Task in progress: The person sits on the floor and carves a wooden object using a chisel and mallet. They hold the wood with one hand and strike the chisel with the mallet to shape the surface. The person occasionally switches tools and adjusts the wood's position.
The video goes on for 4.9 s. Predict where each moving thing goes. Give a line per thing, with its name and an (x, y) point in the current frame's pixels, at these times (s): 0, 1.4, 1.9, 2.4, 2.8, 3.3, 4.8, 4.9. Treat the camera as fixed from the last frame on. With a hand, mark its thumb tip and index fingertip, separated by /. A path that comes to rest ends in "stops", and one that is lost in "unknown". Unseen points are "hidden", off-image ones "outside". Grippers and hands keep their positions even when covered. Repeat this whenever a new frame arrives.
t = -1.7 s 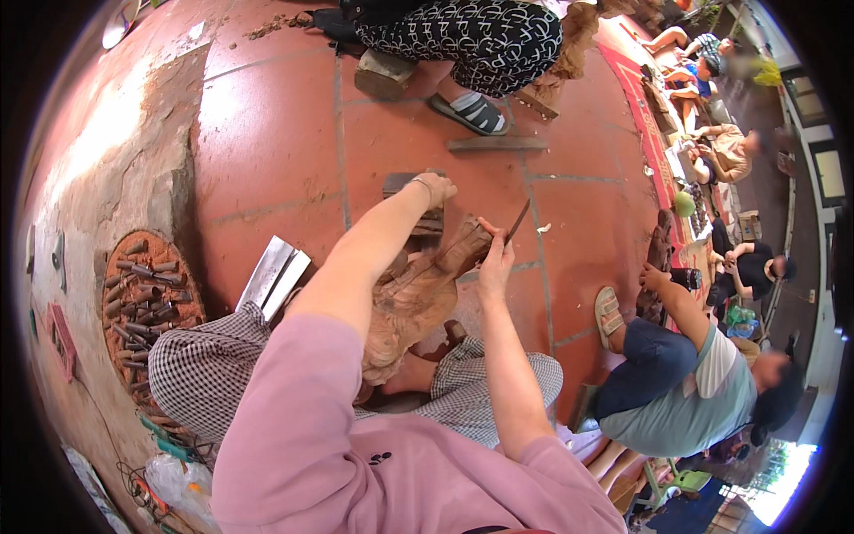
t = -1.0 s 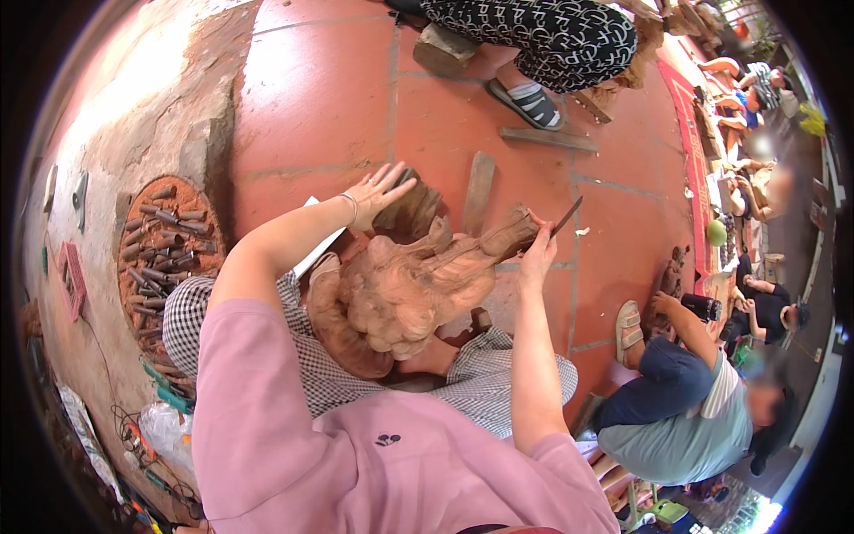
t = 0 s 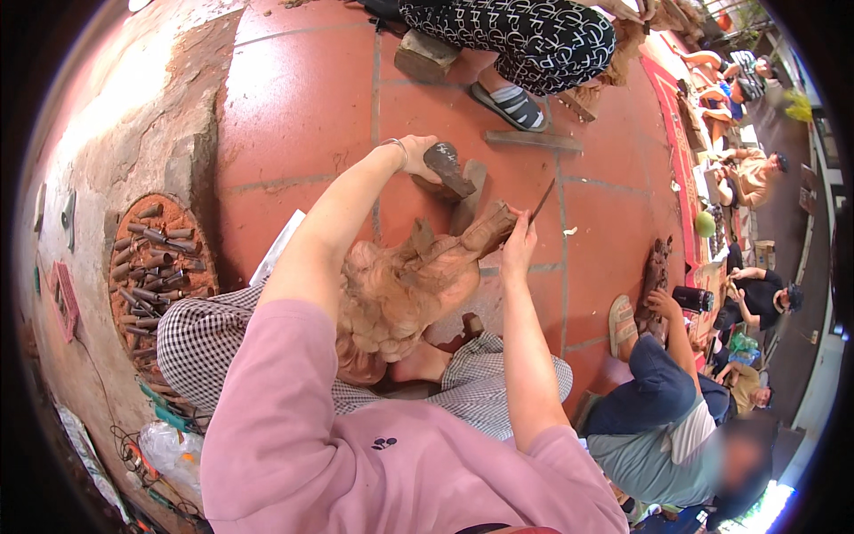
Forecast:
carved wooden statue: (416, 284) (399, 294) (399, 294) (399, 294) (393, 291) (390, 289) (378, 279) (378, 279)
dark wooden support block: (447, 171) (456, 203) stops
narrow dark scraper blade: (540, 204) (484, 294) (458, 308) (452, 301) (468, 309) hidden (220, 212) (286, 236)
left hand: (440, 182)/(433, 150) (320, 230)/(305, 222) (330, 204)/(325, 200) (302, 267)/(291, 253) (352, 353)/(327, 292) (363, 359)/(353, 299) (218, 232)/(219, 221) (274, 250)/(277, 246)
right hand: (527, 213)/(509, 209) (473, 300)/(447, 298) (444, 314)/(421, 314) (437, 306)/(418, 306) (446, 308)/(430, 310) (451, 305)/(440, 310) (416, 299)/(414, 288) (414, 295)/(411, 287)

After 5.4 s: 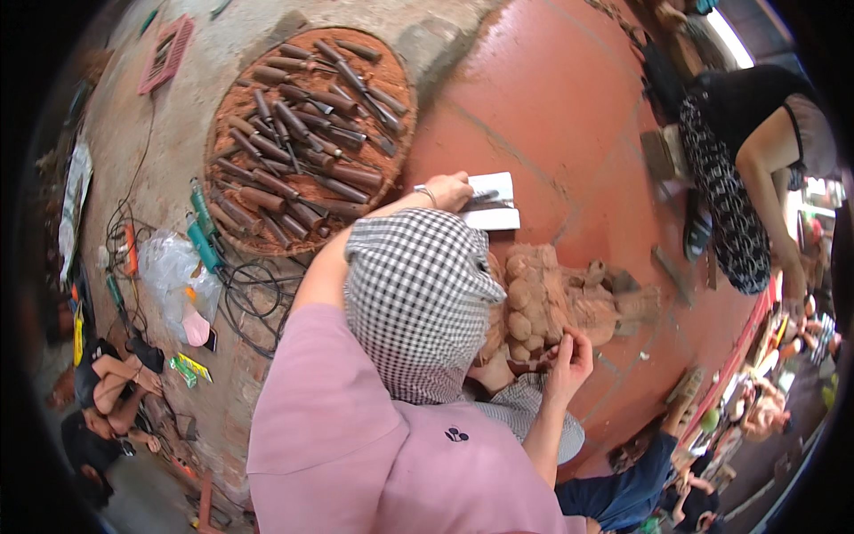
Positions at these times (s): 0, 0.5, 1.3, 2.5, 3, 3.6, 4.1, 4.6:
narrow dark scraper blade: (478, 198) (477, 202) hidden hidden hidden hidden (541, 279) (541, 279)
wide steel scraper blade: hidden hidden (478, 190) hidden (477, 155) (671, 323) (619, 374) (619, 408)
left hand: (464, 198)/(467, 198) (452, 197)/(462, 176) (462, 196)/(456, 191) (461, 214)/(460, 204) (464, 161)/(462, 161) (660, 330)/(653, 317) (588, 391)/(589, 382) (595, 398)/(587, 393)
right hand: (565, 336)/(564, 331) (564, 334)/(563, 326) (567, 331)/(564, 325) (581, 327)/(576, 320) (565, 320)/(562, 314) (616, 345)/(614, 333) (614, 379)/(648, 384) (599, 375)/(584, 375)

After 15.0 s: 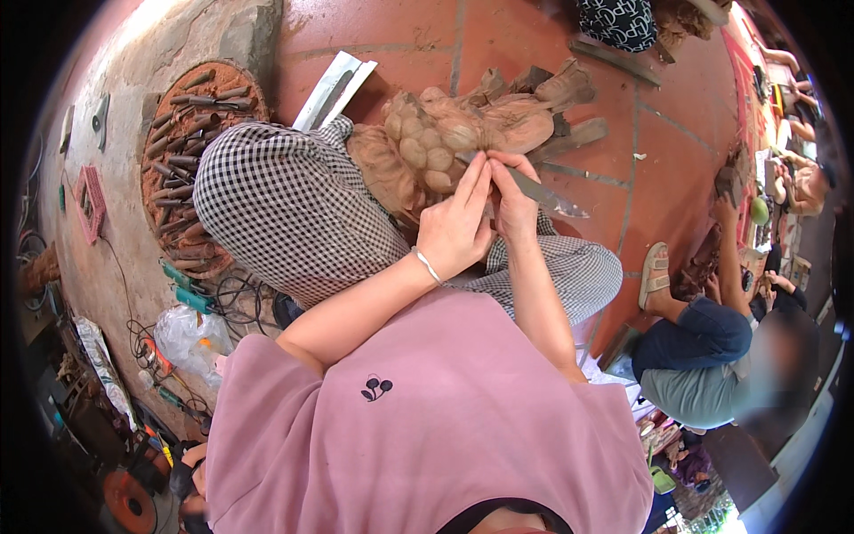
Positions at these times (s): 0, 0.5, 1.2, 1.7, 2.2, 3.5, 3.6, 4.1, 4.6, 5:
carved wooden statue: (460, 136) (460, 136) (460, 136) (460, 136) (462, 117) (458, 139) (463, 139) (457, 156) (460, 149) (463, 148)
wide steel scraper blade: (528, 187) (527, 191) (525, 185) (510, 169) (510, 155) (515, 195) (517, 199) (533, 206) (534, 204) (538, 211)
left hand: (477, 221)/(484, 162) (478, 227)/(480, 161) (478, 211)/(471, 143) (469, 194)/(460, 128) (407, 102)/(384, 81) (381, 124)/(369, 126) (382, 129)/(371, 132) (387, 152)/(382, 154) (383, 149)/(366, 150) (387, 150)/(381, 151)
right hand: (496, 160)/(492, 152) (492, 160)/(489, 152) (481, 151)/(480, 148) (474, 137)/(473, 134) (481, 126)/(478, 126) (511, 161)/(519, 161) (512, 163)/(520, 163) (523, 171)/(528, 170) (527, 185)/(527, 181) (527, 188)/(528, 182)

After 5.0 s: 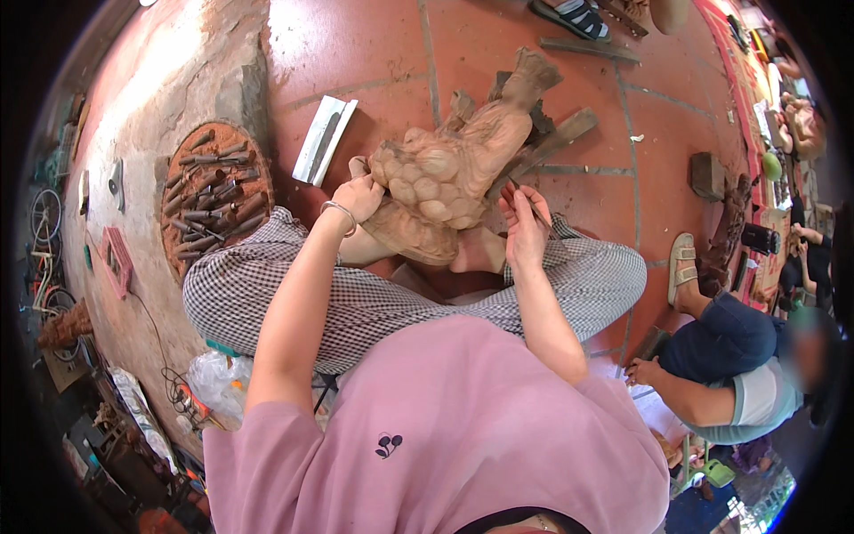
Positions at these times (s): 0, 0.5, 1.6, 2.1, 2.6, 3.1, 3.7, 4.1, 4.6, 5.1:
carved wooden statue: (454, 167) (450, 165) (447, 160) (447, 160) (447, 160) (447, 160) (447, 160) (462, 165) (458, 165) (435, 162)
wide steel scraper blade: (538, 214) (550, 220) (537, 202) (536, 210) (525, 214) (518, 211) (519, 210) (530, 210) (538, 219) (512, 217)
left hand: (380, 182)/(376, 184) (375, 170)/(368, 168) (486, 231)/(490, 173) (486, 231)/(493, 182) (479, 228)/(488, 179) (474, 227)/(486, 179) (473, 224)/(486, 185) (439, 172)/(433, 141) (426, 166)/(428, 147) (464, 217)/(463, 177)
right hand: (521, 193)/(522, 187) (534, 197)/(525, 193) (502, 177)/(504, 176) (501, 184)/(504, 181) (497, 190)/(499, 184) (493, 189)/(495, 186) (499, 182)/(499, 173) (503, 181)/(501, 184) (505, 196)/(507, 195) (475, 195)/(483, 188)

